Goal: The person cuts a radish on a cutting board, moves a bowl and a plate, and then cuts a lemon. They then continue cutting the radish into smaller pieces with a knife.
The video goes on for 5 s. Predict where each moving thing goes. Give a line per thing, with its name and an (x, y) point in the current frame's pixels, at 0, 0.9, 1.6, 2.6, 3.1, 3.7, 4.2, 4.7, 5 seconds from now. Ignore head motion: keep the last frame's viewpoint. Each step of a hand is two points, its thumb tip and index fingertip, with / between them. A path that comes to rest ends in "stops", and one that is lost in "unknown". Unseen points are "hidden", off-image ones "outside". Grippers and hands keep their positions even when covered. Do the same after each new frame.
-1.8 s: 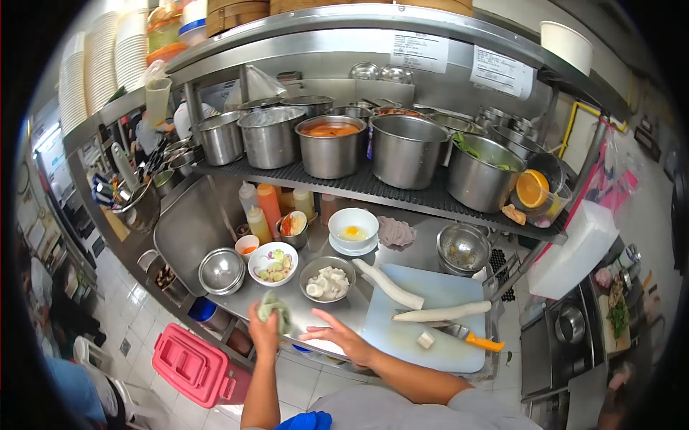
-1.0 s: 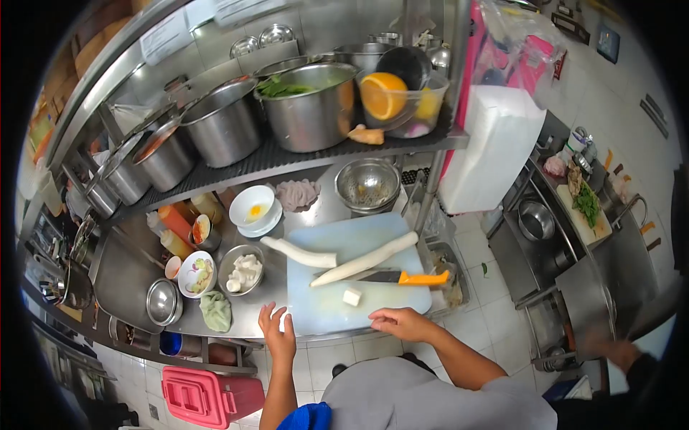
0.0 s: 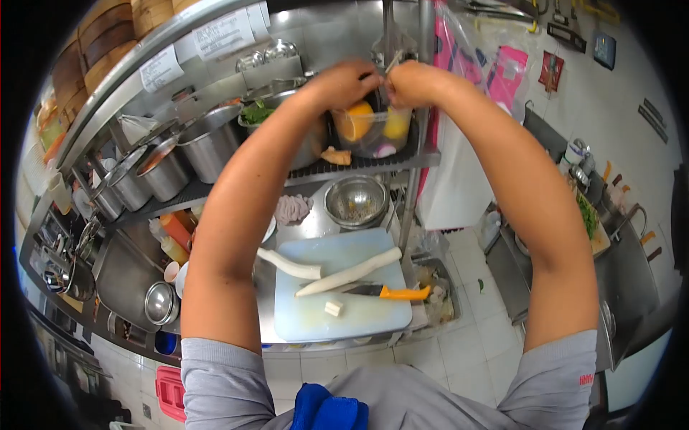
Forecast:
knife with orange handle: (377, 291) (377, 291) (377, 291) (377, 291) (377, 291) (370, 289) (402, 293) (415, 308) (424, 312)
yellow lemon: (396, 124) (396, 124) (400, 128) (398, 197) (394, 244) (315, 339) (322, 344) (327, 342) (341, 319)
left hand: (380, 76)/(374, 77) (353, 85)/(359, 73) (348, 82)/(358, 75) unknown
right hand: (395, 99)/(395, 93) (390, 142)/(381, 122) (391, 137)/(394, 124) unknown

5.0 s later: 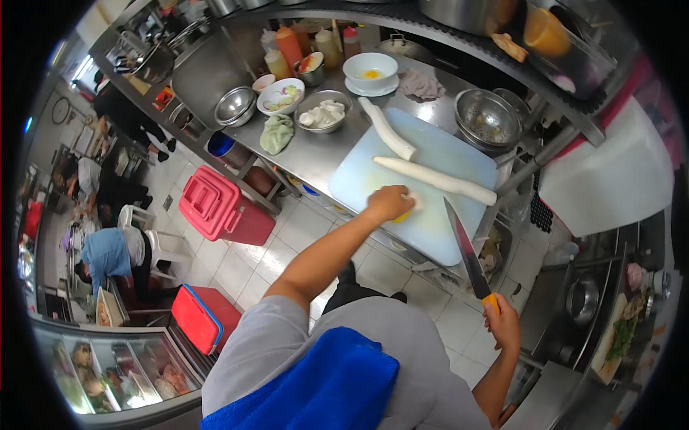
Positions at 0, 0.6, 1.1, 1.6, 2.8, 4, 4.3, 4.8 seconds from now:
knife with orange handle: (474, 269) (452, 290) (424, 257) (412, 256) (402, 238) (411, 254) (447, 261) (455, 283)
yellow lemon: (399, 212) (380, 203) (380, 204) (380, 203) (379, 203) (379, 201) (351, 180) outside
small white radish chunk: (415, 201) (432, 198) stops
left hand: (415, 201)/(406, 190) (383, 201)/(386, 190) (382, 214)/(381, 195) (382, 213)/(383, 197) (381, 212)/(384, 195) (378, 206)/(379, 189) (341, 174)/(346, 166) unknown
right hand: (487, 302)/(487, 295) (461, 324)/(466, 320) (434, 292)/(445, 286) (425, 296)/(437, 286) (413, 276)/(424, 274) (423, 290)/(431, 283) (459, 302)/(468, 296) (457, 323)/(467, 321)

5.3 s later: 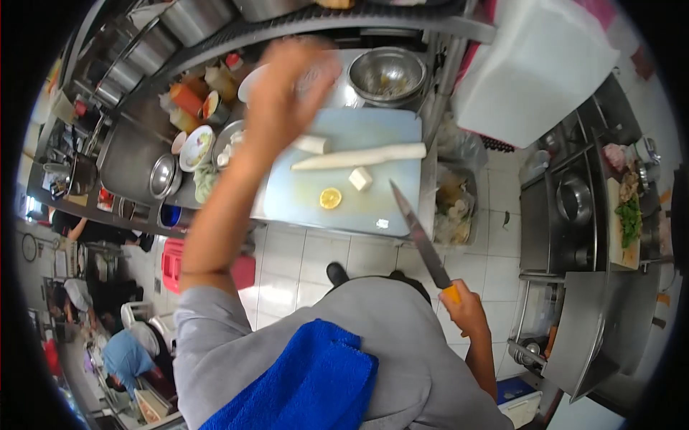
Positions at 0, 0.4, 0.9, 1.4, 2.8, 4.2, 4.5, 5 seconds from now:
knife with orange handle: (427, 256) (426, 241) (394, 242) (380, 232) (406, 247) (433, 259) (427, 246) (421, 253)
lemon slice: (331, 198) (332, 198) (334, 202) (333, 202) (338, 209) (389, 124) stops
small white radish chunk: (361, 178) (361, 178) (361, 178) (361, 178) (361, 178) hidden (356, 192) (343, 201)
left hand: (337, 81)/(332, 62) (337, 207)/(330, 189) (330, 216)/(328, 204) (332, 212)/(326, 199) (339, 221)/(340, 190) (354, 186)/(366, 171) (343, 199)/(360, 182) (344, 210)/(344, 191)
right hand: (440, 295)/(449, 287) (443, 281)/(452, 272) (420, 278)/(432, 269) (409, 262)/(419, 246) (420, 281)/(432, 281) (441, 293)/(452, 296) (441, 279)/(454, 281) (435, 277)/(438, 274)

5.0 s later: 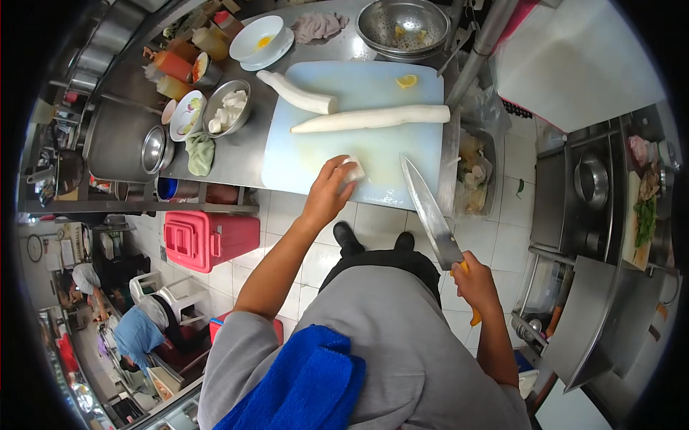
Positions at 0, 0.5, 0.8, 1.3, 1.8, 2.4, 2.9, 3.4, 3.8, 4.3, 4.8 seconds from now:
knife with orange handle: (439, 233) (487, 239) (407, 226) (395, 222) (401, 221) (393, 223) (416, 213) (418, 226) stops
left hand: (353, 181)/(354, 160) (350, 184)/(354, 162) (349, 184)/(355, 164) (349, 184)/(357, 164) (349, 183)/(357, 164) (348, 183)/(357, 162) (344, 171)/(339, 152) stops
right hand: (453, 262)/(456, 257) (489, 284)/(490, 273) (427, 256)/(431, 258) (413, 250)/(421, 251) (413, 252)/(421, 252) (412, 250)/(420, 251) (431, 246)/(436, 251) (433, 257)/(440, 260) stops

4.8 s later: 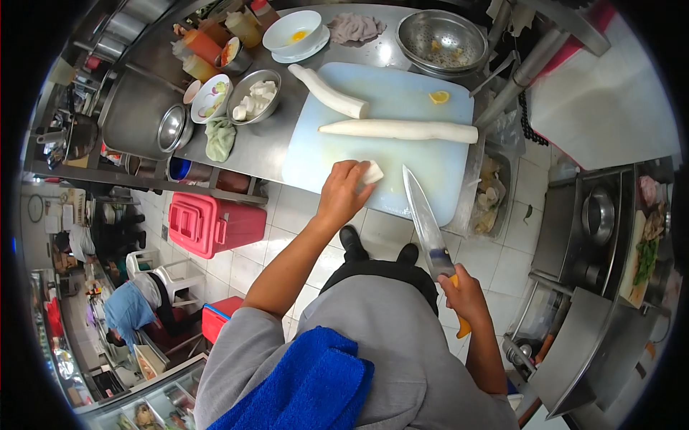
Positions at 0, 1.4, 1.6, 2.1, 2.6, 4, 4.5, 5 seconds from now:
knife with orange handle: (432, 241) (412, 237) (412, 239) (413, 237) (413, 238) (416, 238) (412, 238) (424, 234)
right hand: (441, 275)/(449, 278) (427, 270)/(432, 274) (428, 270)/(435, 271) (429, 271)/(437, 268) (427, 272)/(437, 271) (432, 267)/(441, 274) (427, 262)/(432, 270) (438, 256)/(437, 266)

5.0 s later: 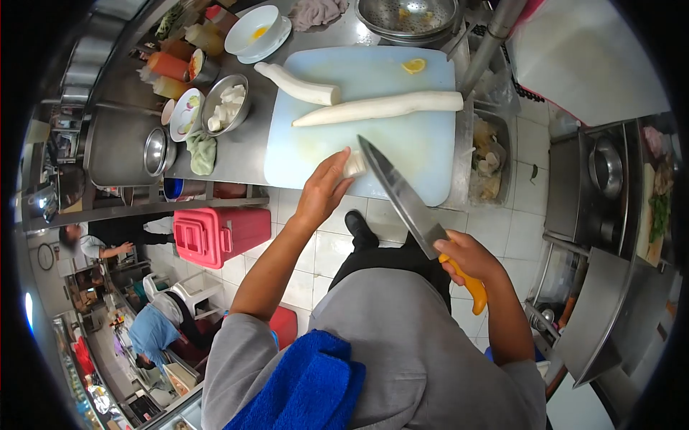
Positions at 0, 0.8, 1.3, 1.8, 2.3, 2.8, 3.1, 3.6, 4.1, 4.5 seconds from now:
knife with orange handle: (418, 217) (415, 223) (414, 220) (423, 222) (418, 233) (424, 231) (420, 231) (421, 237) (420, 238) (424, 232)
left hand: (351, 177)/(351, 150) (352, 175)/(344, 149) (352, 175)/(344, 150) (357, 171)/(352, 146) (352, 158)/(349, 148) (354, 162)/(348, 147) (355, 171)/(350, 144) (351, 173)/(356, 146) (349, 174)/(354, 150) (345, 179)/(349, 155)
right hand: (436, 239)/(437, 249) (439, 250)/(448, 259) (437, 247)/(447, 256) (441, 252)/(449, 259) (435, 260)/(443, 266) (441, 261)/(447, 261) (437, 261)/(446, 266) (435, 264)/(442, 264) (438, 266)/(446, 268) (443, 265)/(454, 267)

